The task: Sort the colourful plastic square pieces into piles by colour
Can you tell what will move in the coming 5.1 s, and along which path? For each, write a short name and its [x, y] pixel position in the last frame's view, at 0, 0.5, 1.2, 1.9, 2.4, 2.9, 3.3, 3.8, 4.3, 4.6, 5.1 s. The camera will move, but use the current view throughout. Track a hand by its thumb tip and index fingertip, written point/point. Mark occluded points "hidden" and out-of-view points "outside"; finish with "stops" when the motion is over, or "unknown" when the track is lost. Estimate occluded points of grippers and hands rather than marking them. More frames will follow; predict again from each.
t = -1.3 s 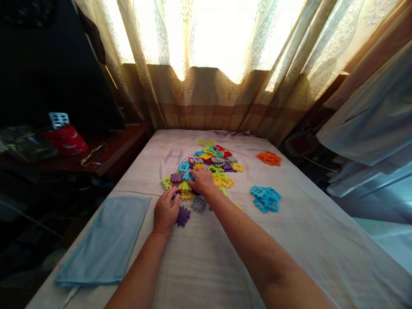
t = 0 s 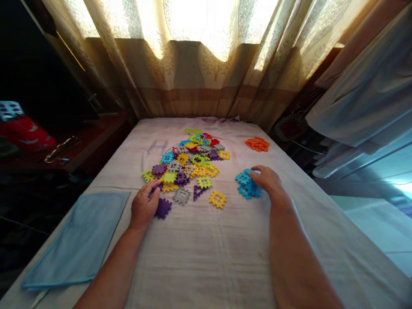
blue plastic window piece: [167, 158] [167, 158] [166, 159] [251, 164] hidden hidden hidden hidden hidden hidden hidden
blue plastic square piece: hidden hidden hidden [169, 155] [169, 155] [169, 155] [168, 156] [167, 157] [166, 147] [210, 158] hidden
right hand: [249, 173]/[250, 170] [188, 170]/[185, 169] [166, 161]/[167, 154] [246, 168]/[249, 164] [243, 173]/[245, 168] [190, 170]/[187, 166] [168, 157]/[163, 157] [171, 160]/[166, 156] [164, 152]/[163, 145] [206, 161]/[206, 154] [236, 186]/[238, 173]

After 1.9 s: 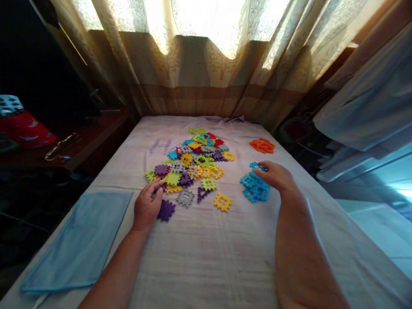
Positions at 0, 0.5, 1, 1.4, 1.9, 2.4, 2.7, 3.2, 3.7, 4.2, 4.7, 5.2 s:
blue plastic square piece: [173, 155] [173, 155] [173, 155] [172, 156] [170, 156] [170, 146] [215, 159] hidden hidden hidden hidden hidden
pile of blue plastic pieces: [255, 187] [255, 187] [255, 187] [255, 187] [255, 187] [255, 187] [255, 187] [250, 180] [250, 167] [259, 165] stops
left hand: [160, 188]/[163, 183] [160, 188]/[163, 183] [160, 189]/[163, 184] [160, 189]/[164, 184] [160, 189]/[164, 185] [161, 189]/[164, 184] [161, 189]/[165, 184] [160, 189]/[164, 185] [160, 189]/[164, 185] [172, 172]/[175, 168] [211, 140]/[205, 136] [210, 164]/[208, 156]
right hand: [252, 170]/[255, 166] [248, 175]/[250, 170] [194, 171]/[191, 167] [172, 156]/[166, 157] [174, 159]/[169, 155] [168, 152]/[166, 144] [210, 162]/[211, 154] [241, 189]/[243, 175] [245, 171]/[245, 164] [229, 166]/[226, 160] stops

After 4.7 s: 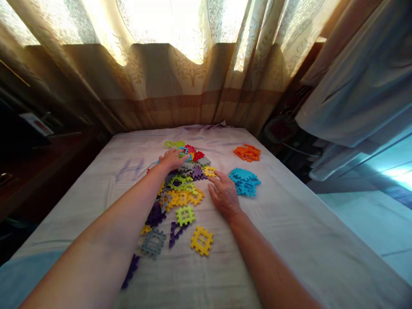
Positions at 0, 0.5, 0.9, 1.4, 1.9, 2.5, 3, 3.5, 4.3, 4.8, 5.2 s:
blue plastic square piece: hidden [186, 182] [184, 192] [184, 192] [183, 189] [183, 186] [229, 179] [232, 182] hidden hidden hidden
blue plastic window piece: hidden [159, 182] [159, 182] [159, 182] [159, 182] [159, 182] [159, 182] [159, 182] [159, 182] [169, 179] [172, 177]
left hand: [189, 156]/[183, 151] [188, 187]/[186, 176] [167, 218]/[168, 203] [136, 208]/[140, 204] [141, 207]/[144, 201] [142, 208]/[145, 203] [143, 208]/[146, 203] [143, 207]/[146, 203] [159, 187]/[158, 175] [164, 185]/[165, 170] [169, 183]/[172, 171]
right hand: [211, 184]/[207, 178] [210, 185]/[207, 181] [211, 186]/[206, 181] [189, 194]/[183, 186] [185, 195]/[180, 185] [184, 191]/[183, 181] [232, 177]/[230, 174] [241, 173]/[239, 168] [214, 183]/[214, 192] [208, 182]/[210, 186] [207, 180]/[208, 184]

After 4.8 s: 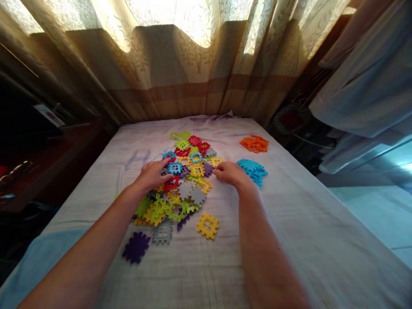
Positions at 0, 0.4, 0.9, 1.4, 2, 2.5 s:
blue plastic window piece: [175, 168] [179, 167] [202, 166] [238, 174] hidden hidden
left hand: [170, 175]/[171, 161] [176, 173]/[178, 161] [197, 177]/[197, 156] [165, 166]/[165, 158] [171, 159]/[166, 154] [165, 159]/[166, 158]
right hand: [214, 172]/[215, 176] [213, 171]/[213, 174] [208, 165]/[206, 167] [256, 161]/[258, 155] [237, 154]/[238, 148] [225, 156]/[225, 151]

